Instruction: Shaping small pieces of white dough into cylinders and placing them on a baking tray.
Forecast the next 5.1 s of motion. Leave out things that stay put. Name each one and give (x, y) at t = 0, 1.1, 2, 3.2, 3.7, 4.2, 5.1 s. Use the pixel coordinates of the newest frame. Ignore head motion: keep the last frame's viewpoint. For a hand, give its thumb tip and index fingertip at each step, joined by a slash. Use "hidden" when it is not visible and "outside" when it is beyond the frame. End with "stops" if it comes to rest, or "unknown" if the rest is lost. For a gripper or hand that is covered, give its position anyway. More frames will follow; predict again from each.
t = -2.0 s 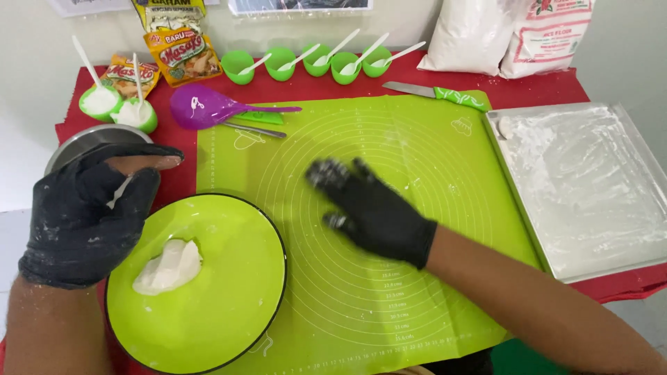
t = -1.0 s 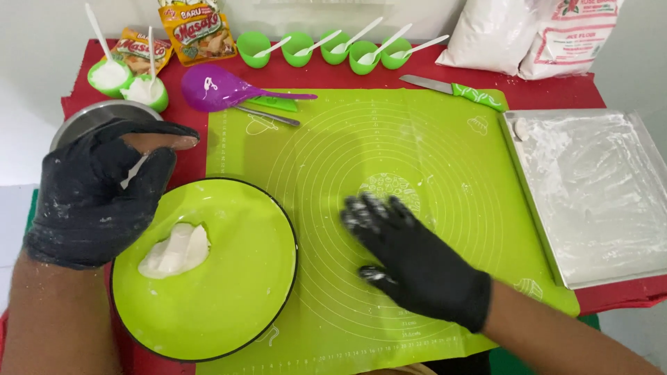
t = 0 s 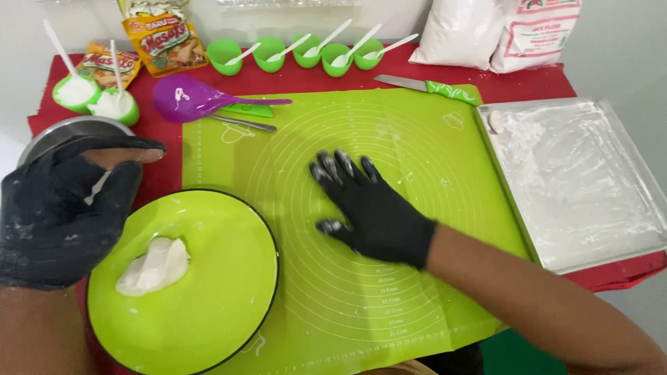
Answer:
left hand: (129, 163)/(155, 150) (121, 161)/(147, 150) (120, 157)/(143, 150) (112, 156)/(137, 147) (122, 153)/(143, 143) (117, 159)/(142, 149) (124, 155)/(144, 148)
right hand: (319, 227)/(311, 168) (301, 193)/(288, 139) (290, 205)/(277, 148) (285, 197)/(263, 149) (437, 259)/(424, 196) (310, 233)/(291, 175) (435, 287)/(421, 219)

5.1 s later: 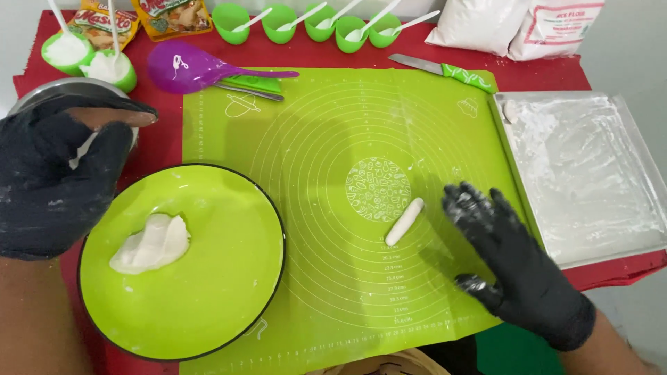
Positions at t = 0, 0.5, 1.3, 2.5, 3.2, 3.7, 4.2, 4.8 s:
long white dough roll: (404, 222) (404, 222) (404, 222) (404, 235) (390, 234) (381, 233) (417, 227) (403, 244)
right hand: (449, 279)/(439, 208) (314, 216)/(295, 152) (439, 292)/(429, 218) (428, 296)/(404, 225) (315, 200)/(298, 142) (384, 279)/(361, 203) (461, 234)/(447, 191) (412, 291)/(398, 222)

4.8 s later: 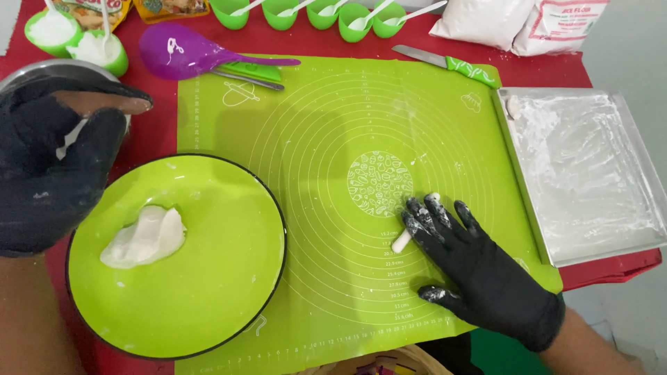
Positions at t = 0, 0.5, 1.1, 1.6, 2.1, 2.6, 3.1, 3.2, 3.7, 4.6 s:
long white dough roll: (404, 239) (402, 236) (400, 234) (410, 219) (400, 229) (400, 233) (403, 227) (404, 225) (408, 222) (409, 222)
right hand: (413, 286)/(401, 217) (314, 205)/(291, 137) (418, 273)/(395, 206) (435, 212)/(411, 180) (410, 227)/(394, 208) (409, 228)/(396, 221) (424, 217)/(410, 204) (427, 220)/(408, 203) (433, 216)/(417, 199) (436, 219)/(413, 200)

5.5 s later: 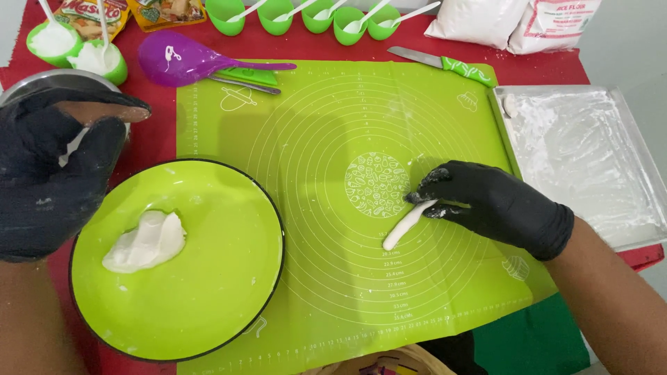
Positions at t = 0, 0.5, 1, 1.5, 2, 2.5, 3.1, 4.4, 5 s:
small white dough piece: hidden hidden hidden hidden hidden hidden hidden (452, 204) (436, 195)
green-handled knife: (442, 63) (442, 63) (442, 63) (442, 63) (444, 65) (494, 175) (466, 247) (393, 119) (394, 116)
left hand: (113, 116)/(137, 109) (115, 118)/(140, 111) (117, 119)/(140, 114) (135, 143)/(166, 114) (431, 370)/(438, 345) (421, 312)/(418, 259) (425, 308)/(389, 235) stops
right hand: (430, 218)/(410, 199) (430, 213)/(414, 198) (431, 210)/(421, 198) (462, 165)/(451, 125) (461, 71)/(450, 64) (509, 198)/(495, 156) (488, 285)/(473, 246) (411, 122)/(395, 106) (455, 241)/(444, 196)

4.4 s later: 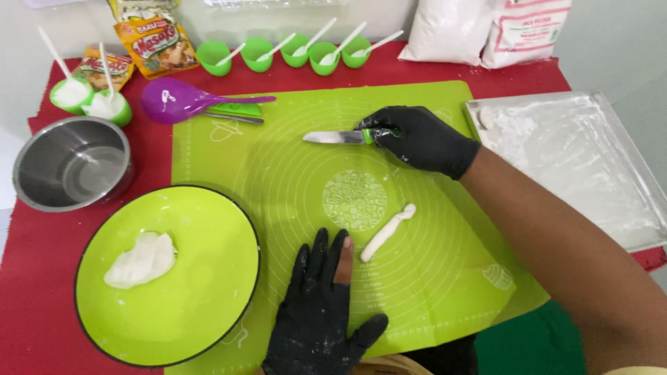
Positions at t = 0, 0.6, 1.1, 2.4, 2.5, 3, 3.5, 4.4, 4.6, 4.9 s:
small white dough piece: (409, 210) (394, 202) (382, 196) (436, 233) (436, 233) (437, 243) (442, 251) (512, 109) (501, 108) (498, 114)
left hand: (387, 315)/(349, 240) (386, 311)/(355, 239) (386, 312)/(358, 240) (387, 311)/(362, 241) stops
right hand: (377, 138)/(364, 124) (422, 246)/(406, 203) (387, 227)/(364, 173) (475, 261)/(464, 235) (465, 251)/(449, 220) (441, 253)/(430, 231) (447, 259)/(432, 246) (513, 116)/(516, 105) (500, 112)/(506, 106) (505, 113)/(508, 104)

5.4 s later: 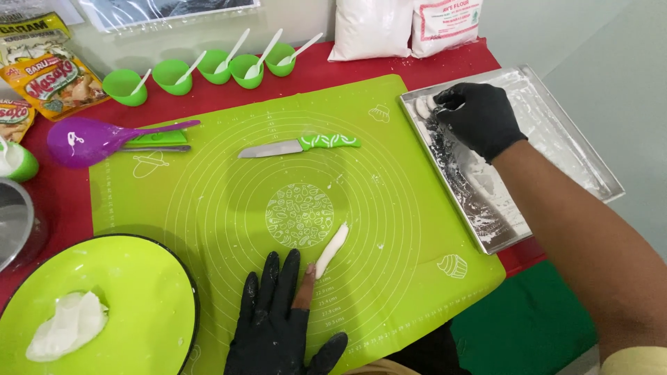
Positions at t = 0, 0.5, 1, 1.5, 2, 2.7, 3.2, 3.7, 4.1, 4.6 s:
green-handled knife: (301, 145) (301, 145) (301, 145) (301, 145) (306, 146) (394, 282) (389, 289) (389, 288) (384, 283) (392, 285)
left hand: (343, 330)/(312, 263) (343, 332)/(312, 264) (340, 328)/(288, 262) (338, 328)/(292, 265) (337, 333)/(288, 270) (342, 325)/(293, 267) (341, 324)/(294, 262) stops
right hand: (443, 116)/(440, 103) (447, 102)/(447, 96) (387, 241)/(368, 207) (350, 214)/(334, 178) (325, 154)/(313, 133) (403, 295)/(396, 269) (403, 308)/(390, 277) (404, 303)/(387, 274) (404, 307)/(386, 275) (403, 303)/(392, 276)

